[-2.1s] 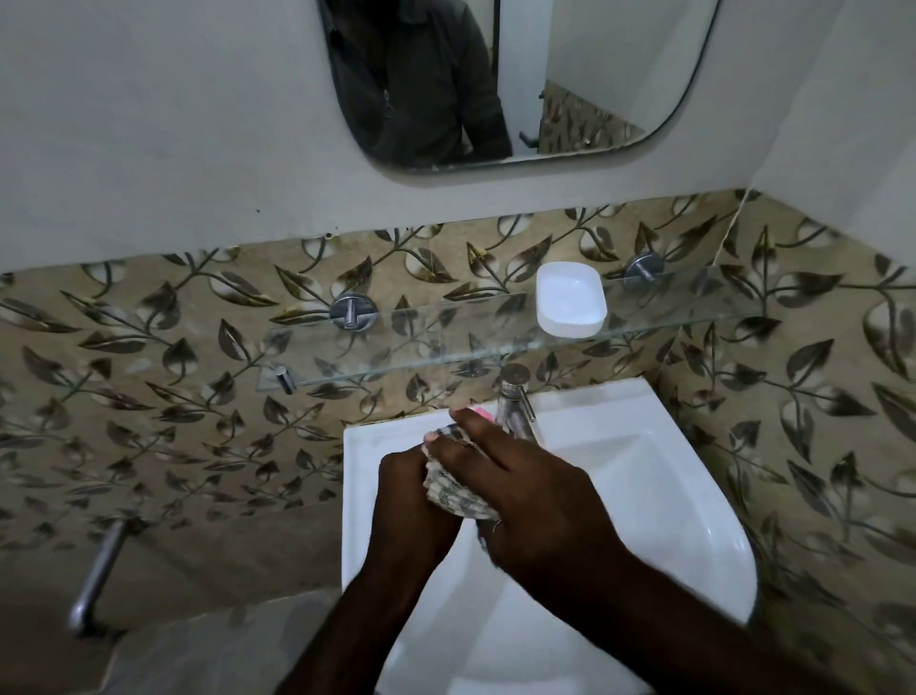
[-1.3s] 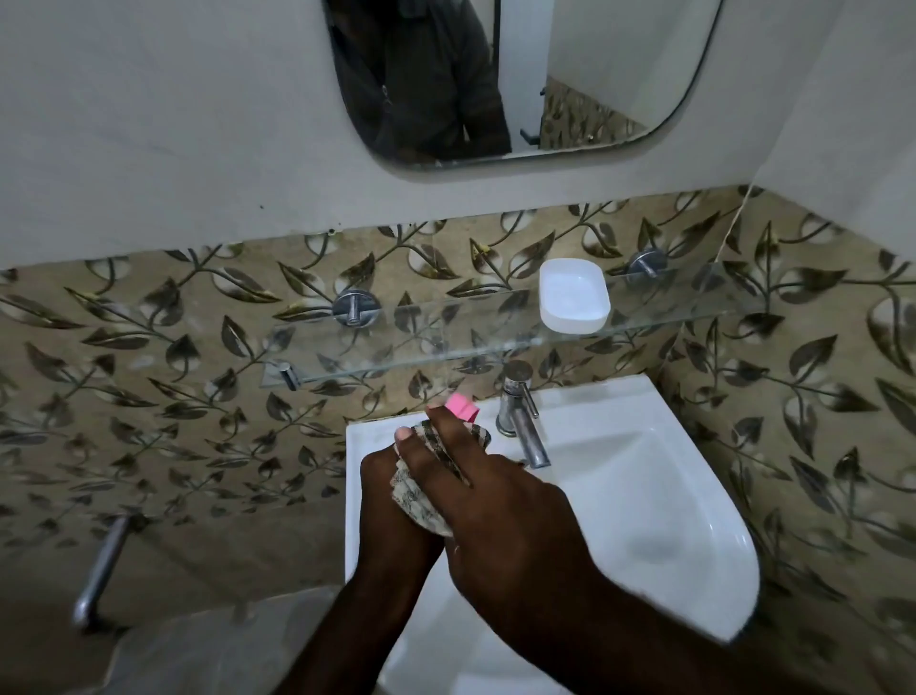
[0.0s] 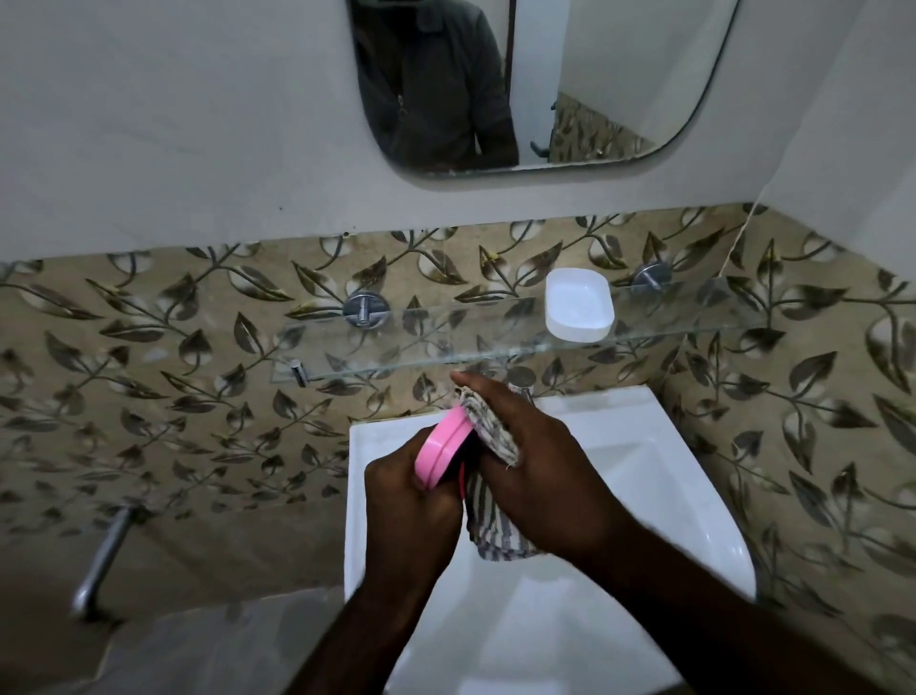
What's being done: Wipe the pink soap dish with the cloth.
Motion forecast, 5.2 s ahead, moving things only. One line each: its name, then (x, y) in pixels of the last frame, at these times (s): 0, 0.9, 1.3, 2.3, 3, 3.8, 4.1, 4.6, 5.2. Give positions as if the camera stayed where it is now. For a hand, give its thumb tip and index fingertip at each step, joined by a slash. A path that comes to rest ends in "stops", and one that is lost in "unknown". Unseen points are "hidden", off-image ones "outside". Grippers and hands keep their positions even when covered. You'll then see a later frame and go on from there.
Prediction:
pink soap dish: (444, 447) (520, 390) (445, 451) (478, 454) (464, 459) (456, 459) (480, 469) (465, 464) (465, 485)
striped cloth: (494, 480) (479, 448) (479, 434) (529, 437) (530, 468) (524, 508) (523, 427) (515, 446) (544, 479)
left hand: (454, 454)/(482, 443) (479, 437)/(494, 446) (453, 451)/(478, 443) (490, 459)/(489, 435) (465, 419)/(454, 401) (442, 421)/(442, 392) (467, 430)/(481, 396) (439, 424)/(441, 402) (474, 436)/(485, 420)
right hand: (475, 449)/(449, 371) (493, 461)/(451, 384) (483, 447)/(447, 370) (510, 414)/(486, 376) (507, 436)/(487, 394) (495, 484)/(495, 471) (490, 414)/(490, 401) (488, 443)/(504, 426) (497, 436)/(509, 416)

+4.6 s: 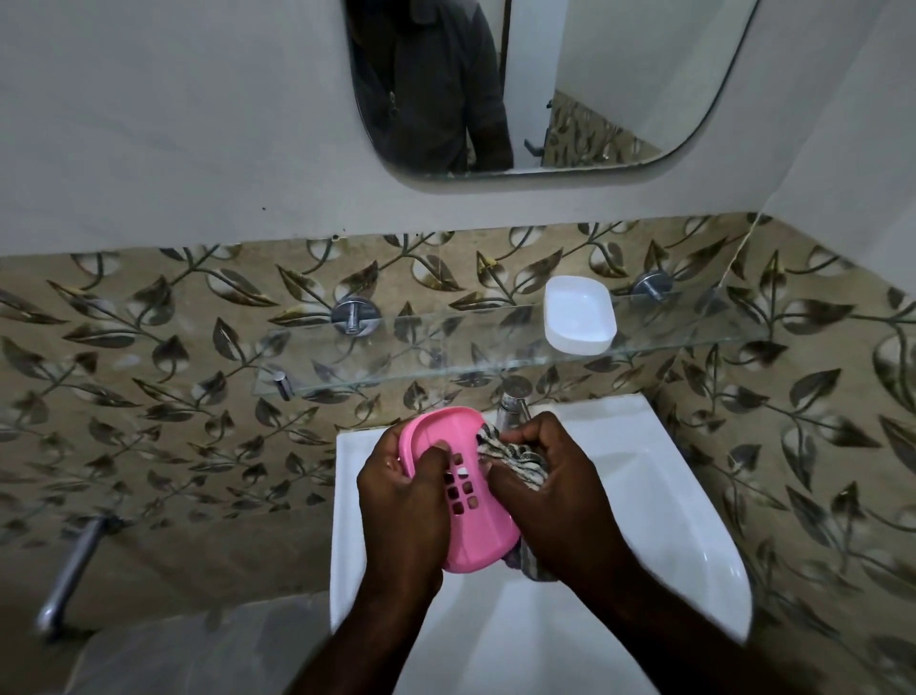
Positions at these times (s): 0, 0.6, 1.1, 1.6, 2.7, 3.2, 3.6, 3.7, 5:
pink soap dish: (462, 489) (462, 510) (477, 501) (469, 483) (503, 447) (483, 470) (483, 469) (490, 473) (483, 461)
striped cloth: (517, 470) (547, 506) (549, 501) (548, 481) (555, 456) (524, 443) (534, 475) (539, 482) (526, 472)
left hand: (435, 444)/(438, 422) (472, 457)/(484, 440) (533, 512)/(440, 403) (470, 466)/(497, 447) (529, 430)/(520, 373) (478, 416)/(515, 410) (474, 423)/(480, 386) (482, 434)/(491, 388) (459, 415)/(507, 422)
right hand: (487, 466)/(505, 449) (497, 458)/(510, 436) (499, 455)/(520, 438) (528, 431)/(523, 397) (527, 423)/(535, 394) (494, 420)/(501, 380) (510, 397)/(530, 403) (516, 403)/(537, 407) (502, 441)/(492, 413)

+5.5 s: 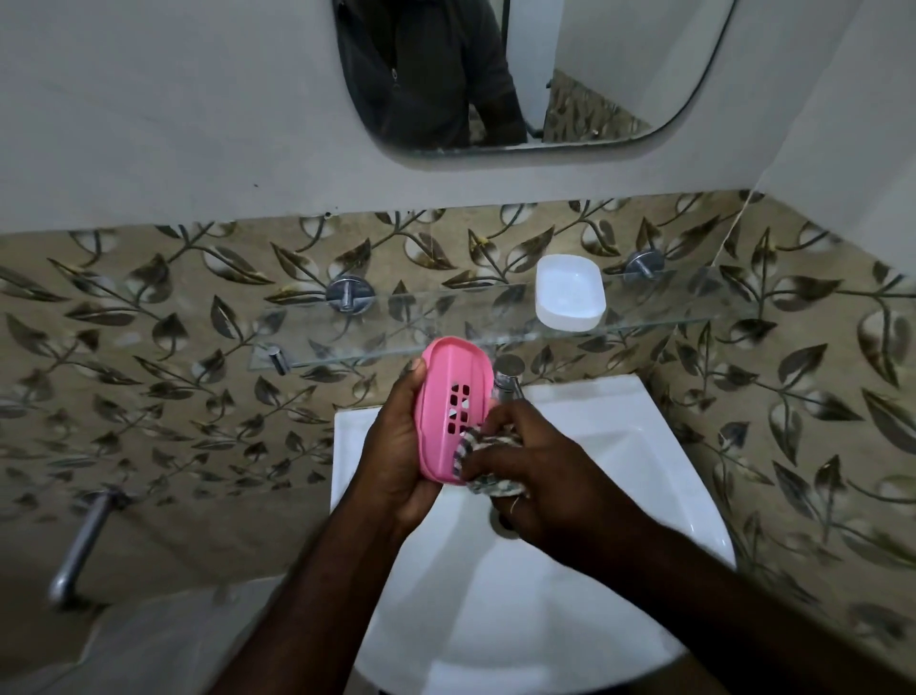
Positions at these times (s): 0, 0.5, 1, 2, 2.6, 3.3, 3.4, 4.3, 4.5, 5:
pink soap dish: (454, 410) (452, 404) (441, 397) (435, 429) (465, 443) (442, 433) (455, 434) (448, 435) (455, 440) (466, 437)
striped cloth: (487, 461) (451, 482) (442, 475) (469, 486) (505, 410) (467, 482) (470, 411) (425, 451) (431, 449) (466, 467)
left hand: (427, 365)/(473, 380) (435, 373)/(485, 393) (404, 362)/(465, 381) (404, 379)/(442, 391) (455, 389)/(496, 385) (426, 384)/(459, 384) (438, 385)/(473, 380) (444, 388)/(477, 387) (448, 391)/(486, 392) (453, 389)/(473, 384)
right hand: (496, 493)/(456, 472) (466, 496)/(426, 464) (464, 484)/(426, 464) (473, 510)/(457, 485) (484, 384)/(483, 360) (458, 434)/(465, 427) (488, 375)/(489, 367) (452, 398)/(463, 395) (462, 415)/(465, 393) (487, 436)/(502, 441)

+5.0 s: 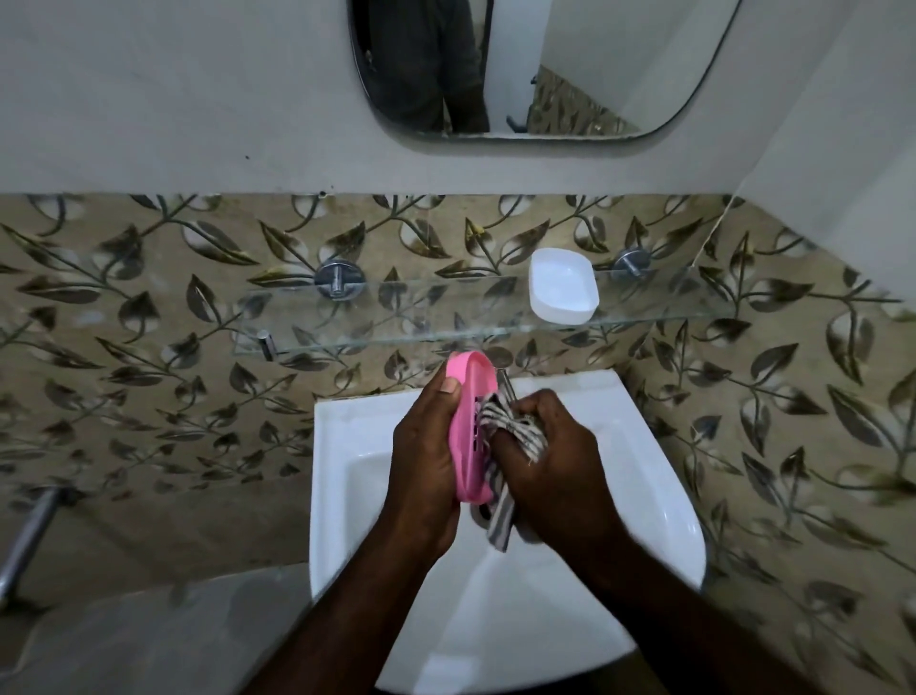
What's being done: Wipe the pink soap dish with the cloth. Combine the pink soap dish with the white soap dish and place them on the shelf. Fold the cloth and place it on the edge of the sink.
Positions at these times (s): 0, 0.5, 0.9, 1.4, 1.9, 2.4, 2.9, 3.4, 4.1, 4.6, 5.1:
pink soap dish: (469, 426) (495, 350) (503, 314) (507, 305) (463, 287) (507, 326) (495, 348) (438, 326) (345, 330) (380, 343) (388, 343)
white soap dish lid: (563, 285) (563, 285) (563, 285) (566, 283) (619, 285) (570, 323) (532, 331) (479, 311) (376, 301) (376, 292) (373, 299)
striped cloth: (508, 451) (687, 373) (731, 256) (739, 231) (739, 231) (739, 231) (739, 231) (739, 231) (739, 231) (739, 231) (672, 265)
left hand: (459, 378)/(474, 374) (507, 319)/(497, 286) (521, 272)/(517, 258) (533, 253)/(525, 268) (463, 274)/(452, 241) (490, 273)/(531, 277) (496, 286)/(507, 281) (441, 272)/(466, 269) (362, 321)/(348, 304) (352, 301)/(328, 289) (635, 299)/(625, 305)
right hand: (491, 425)/(508, 430) (605, 345)/(563, 346) (657, 251)/(677, 245) (594, 269)/(608, 236) (640, 291)/(641, 249) (589, 261)/(585, 249) (540, 280)/(534, 252) (462, 346)/(497, 237) (351, 342)/(377, 278) (372, 326)/(395, 247) (616, 291)/(640, 257)

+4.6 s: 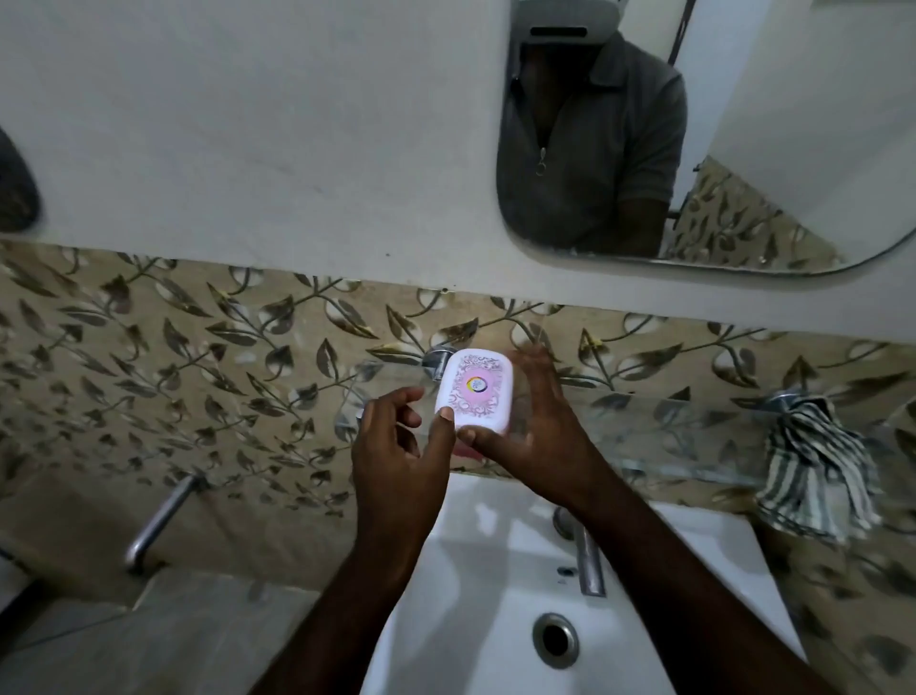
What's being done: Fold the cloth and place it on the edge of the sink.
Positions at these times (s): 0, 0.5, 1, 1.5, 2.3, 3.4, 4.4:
striped cloth: (817, 473) (807, 454) (868, 564) (866, 636) (806, 637) (761, 640) (730, 557)
left hand: (444, 407)/(426, 389) (787, 474)/(772, 471) (836, 505)/(841, 509) (825, 557)/(802, 543) (779, 577)/(785, 608) (729, 590)/(753, 609) (706, 559)/(694, 529)
right hand: (460, 434)/(501, 352) (761, 446)/(804, 408) (873, 494)/(854, 475) outside/(879, 563) (771, 670)/(790, 598) (789, 670)/(762, 631) (746, 572)/(756, 550)

